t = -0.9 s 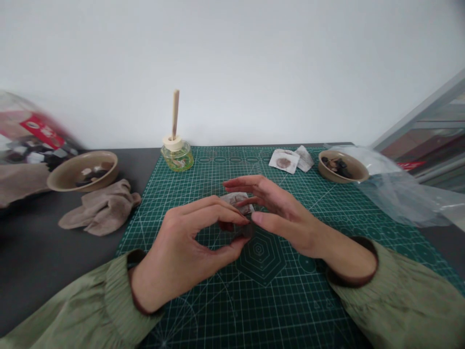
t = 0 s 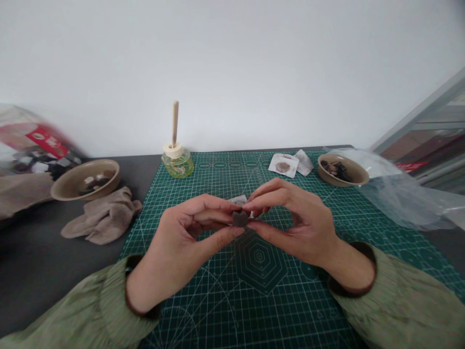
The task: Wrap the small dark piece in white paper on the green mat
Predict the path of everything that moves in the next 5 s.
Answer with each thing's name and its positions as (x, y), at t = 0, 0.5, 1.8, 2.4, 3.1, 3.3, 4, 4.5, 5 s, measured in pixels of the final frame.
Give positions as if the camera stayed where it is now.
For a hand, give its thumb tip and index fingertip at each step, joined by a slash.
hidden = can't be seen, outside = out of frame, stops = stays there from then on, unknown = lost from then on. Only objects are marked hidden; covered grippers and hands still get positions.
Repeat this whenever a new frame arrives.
small dark round piece: (240, 219) (244, 221) (241, 225) (243, 227) (243, 226) (243, 227) (244, 225) (84, 329) hidden
left hand: (244, 230)/(242, 215) (246, 240)/(247, 215) (244, 239)/(245, 223) (245, 233)/(244, 223) (245, 235)/(247, 220) (246, 231)/(249, 222) (245, 239)/(242, 219) (109, 333)/(96, 290) unknown
right hand: (242, 226)/(244, 214) (245, 226)/(248, 217) (243, 230)/(240, 224) (242, 231)/(243, 222) (243, 229)/(243, 221) (244, 230)/(245, 221) (244, 230)/(247, 216) (183, 222)/(176, 206) (86, 235)/(93, 211)

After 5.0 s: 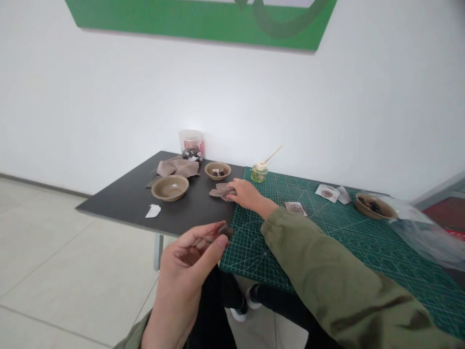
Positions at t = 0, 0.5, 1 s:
small dark round piece: (227, 233) (280, 239) hidden
small beige cloth: (223, 191) (313, 218) (332, 234)
left hand: (238, 238)/(224, 227) (292, 244)/(278, 243) (320, 246)/(306, 242)
right hand: (220, 193)/(221, 184) (324, 225)/(303, 225) (356, 230)/(337, 228)

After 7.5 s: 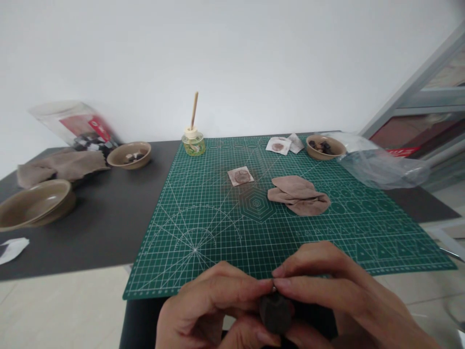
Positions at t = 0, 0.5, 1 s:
small beige cloth: (299, 196) (299, 196) (277, 183)

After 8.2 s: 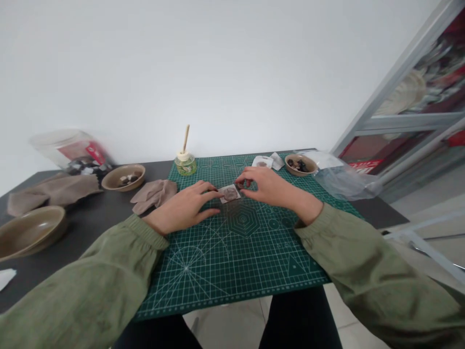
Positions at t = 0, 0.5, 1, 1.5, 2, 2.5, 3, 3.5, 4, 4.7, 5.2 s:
small dark round piece: (240, 186) (234, 193) (235, 194) (234, 194) (235, 193) (235, 195) (234, 194) (236, 191) (234, 191) (234, 190) (233, 195)
right hand: (243, 189)/(236, 186) (234, 196)/(231, 193) (234, 196)/(234, 193) (234, 195)/(235, 193) (232, 197)/(235, 195) (231, 199)/(234, 197) (230, 198)/(233, 196) (234, 195)/(234, 193) (232, 196)/(233, 194) (233, 193)/(233, 192) (232, 198)/(233, 196)

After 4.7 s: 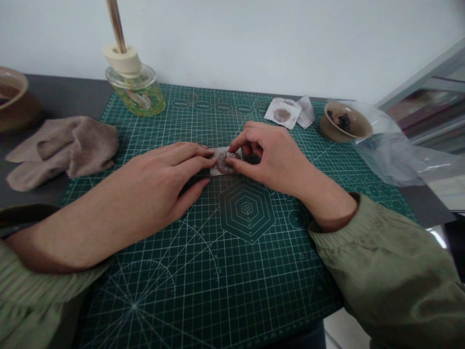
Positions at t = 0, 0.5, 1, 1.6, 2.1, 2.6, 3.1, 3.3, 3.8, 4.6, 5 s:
small dark round piece: (231, 155) (230, 164) (229, 154) (236, 156) (228, 166) (228, 155) (239, 158) (224, 158) (224, 157) (218, 162) (221, 172)
left hand: (209, 181)/(220, 168) (210, 181)/(224, 169) (210, 181)/(220, 168) (211, 180)/(222, 165) (212, 183)/(223, 167) (210, 181)/(220, 167) (213, 184)/(224, 168) (211, 182)/(221, 170) (209, 182)/(221, 170) (212, 170)/(209, 160) (213, 175)/(228, 167)
right hand: (229, 160)/(230, 158) (226, 169)/(229, 165) (225, 160)/(227, 157) (233, 161)/(235, 158) (225, 169)/(227, 167) (227, 160)/(228, 157) (234, 162)/(235, 157) (222, 164)/(224, 161) (225, 163)/(226, 160) (219, 185)/(223, 152) (213, 188)/(230, 165)

